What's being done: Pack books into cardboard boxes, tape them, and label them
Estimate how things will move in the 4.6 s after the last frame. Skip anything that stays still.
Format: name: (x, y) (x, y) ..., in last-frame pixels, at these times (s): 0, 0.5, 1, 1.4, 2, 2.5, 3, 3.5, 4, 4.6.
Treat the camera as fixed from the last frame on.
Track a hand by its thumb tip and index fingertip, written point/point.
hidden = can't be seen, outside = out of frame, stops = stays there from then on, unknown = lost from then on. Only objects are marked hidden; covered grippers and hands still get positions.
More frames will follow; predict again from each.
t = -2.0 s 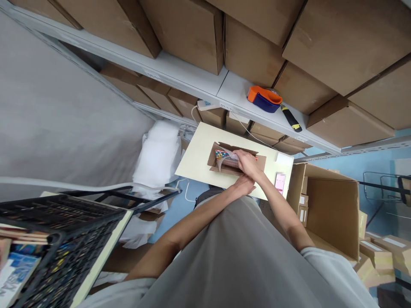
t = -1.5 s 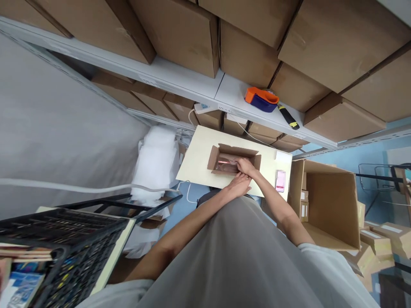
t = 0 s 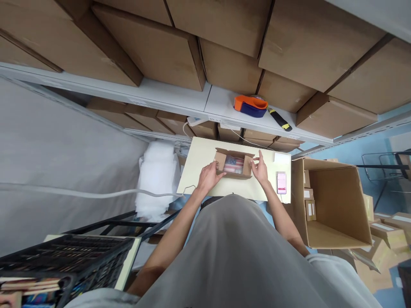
orange and blue tape dispenser: (251, 105) (251, 105) (251, 105) (251, 105) (246, 104) (248, 103) (253, 104) (273, 122) (291, 128) (274, 135)
left hand: (224, 172)/(220, 165) (220, 169)/(217, 159) (215, 168)/(218, 166) (217, 167)/(220, 167) (238, 116)/(242, 116) (231, 115)/(222, 104) (224, 114)/(223, 105) (245, 145)/(210, 125) (218, 166)/(204, 171) (189, 183)/(175, 191)
right hand: (251, 160)/(253, 153) (248, 166)/(247, 165) (251, 170)/(250, 169) (253, 172)/(251, 171) (250, 113)/(255, 100) (250, 112)/(254, 104) (251, 113)/(254, 105) (268, 131)/(269, 127) (277, 142)/(282, 136) (264, 144)/(270, 143)

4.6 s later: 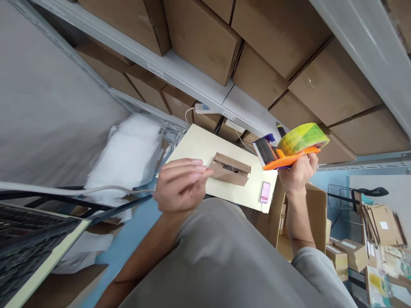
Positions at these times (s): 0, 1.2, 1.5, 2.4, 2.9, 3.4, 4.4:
small cardboard box with white label: (231, 169) (231, 169) (231, 169) (231, 172) (231, 173) (231, 172) (239, 171)
orange and blue tape dispenser: (289, 148) (233, 170) (233, 171) (260, 179) (266, 180) (259, 182) (259, 113)
left hand: (211, 169)/(196, 173) (206, 161)/(203, 163) (213, 164)/(210, 167) (220, 182)/(224, 158) (224, 182)/(222, 158) (225, 182)/(221, 158) (257, 134)/(263, 122)
right hand: (279, 153)/(282, 154) (230, 174)/(236, 176) (229, 175)/(236, 176) (257, 184)/(264, 187) (266, 186)/(268, 188) (256, 188)/(261, 189) (260, 121)/(259, 117)

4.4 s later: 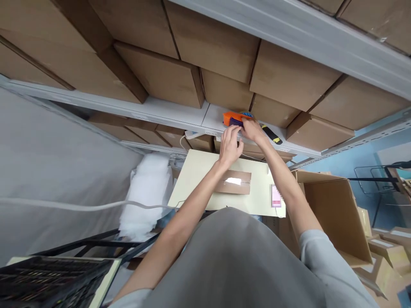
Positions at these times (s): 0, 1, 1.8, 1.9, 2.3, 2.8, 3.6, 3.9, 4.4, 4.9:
small cardboard box with white label: (233, 182) (233, 182) (225, 168) (222, 171) (217, 173) stops
orange and blue tape dispenser: (238, 121) (237, 122) (237, 122) (237, 122) (237, 122) (237, 123) (233, 174) (242, 186) (246, 200) (255, 201)
left hand: (240, 141)/(242, 128) (220, 180)/(216, 177) (204, 175)/(207, 170) (201, 180)/(203, 176) (196, 188)/(198, 181) (202, 152)/(207, 145) (230, 189)/(230, 184) (238, 203)/(239, 199) (236, 212)/(230, 202) (250, 213)/(251, 206)
right hand: (241, 127)/(241, 124) (247, 180)/(249, 174) (244, 179)/(243, 178) (241, 183)/(239, 183) (231, 191)/(230, 192) (243, 125)/(248, 120) (234, 181)/(229, 174) (240, 199)/(234, 190) (242, 215)/(240, 204) (257, 213)/(253, 208)

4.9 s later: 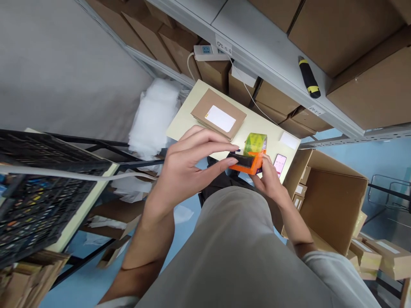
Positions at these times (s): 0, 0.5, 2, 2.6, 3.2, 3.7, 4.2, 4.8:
small cardboard box with white label: (218, 115) (218, 115) (218, 115) (218, 115) (220, 111) (221, 107) (229, 109) (233, 112)
orange and blue tape dispenser: (250, 156) (265, 156) (250, 156) (247, 149) (246, 150) (229, 152) (227, 155) (264, 138)
left hand: (237, 159)/(241, 151) (246, 158)/(251, 158) (217, 146)/(217, 147) (217, 133)/(217, 135) unknown
right hand: (249, 170)/(246, 163) (263, 168)/(257, 165) (250, 163)/(254, 161) (246, 155)/(251, 150) (242, 155)/(247, 154) (225, 158)/(229, 156) (226, 160)/(227, 158) (261, 143)/(264, 142)

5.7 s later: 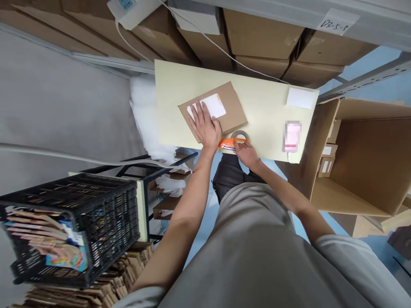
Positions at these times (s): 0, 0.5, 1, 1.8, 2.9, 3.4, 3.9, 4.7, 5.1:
small cardboard box with white label: (213, 112) (215, 114) (202, 112) (206, 112) (209, 114) (188, 123) stops
orange and blue tape dispenser: (234, 143) (266, 120) (236, 140) (256, 119) (253, 134) (253, 99) hidden hidden hidden
left hand: (220, 117)/(208, 102) (222, 119)/(210, 102) (238, 120)/(228, 108) (239, 133)/(234, 121) (234, 139)/(235, 131) (232, 124)/(232, 116) unknown
right hand: (236, 152)/(235, 146) (267, 129)/(268, 123) (238, 145)/(234, 143) (258, 127)/(256, 119) (253, 141)/(255, 132) (249, 113)/(259, 102) unknown

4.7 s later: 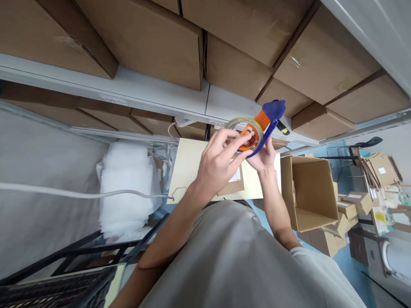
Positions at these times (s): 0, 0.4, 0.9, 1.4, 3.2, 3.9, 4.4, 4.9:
small cardboard box with white label: (232, 181) (232, 181) (232, 181) (232, 181) (242, 177) (238, 179) (240, 177) (250, 168)
orange and blue tape dispenser: (259, 130) (261, 138) (245, 110) stops
left hand: (248, 150)/(253, 135) (254, 156)/(257, 152) (240, 151)/(244, 143) (216, 178)/(210, 169) (222, 171)/(218, 173) (228, 176)/(222, 177) (224, 175)/(223, 174) (231, 179)/(227, 174)
right hand: (264, 130)/(247, 135) (265, 141)/(246, 145) (241, 114)/(248, 117) (253, 158)/(254, 151) (259, 176)/(257, 172) (253, 174)/(252, 171) unknown

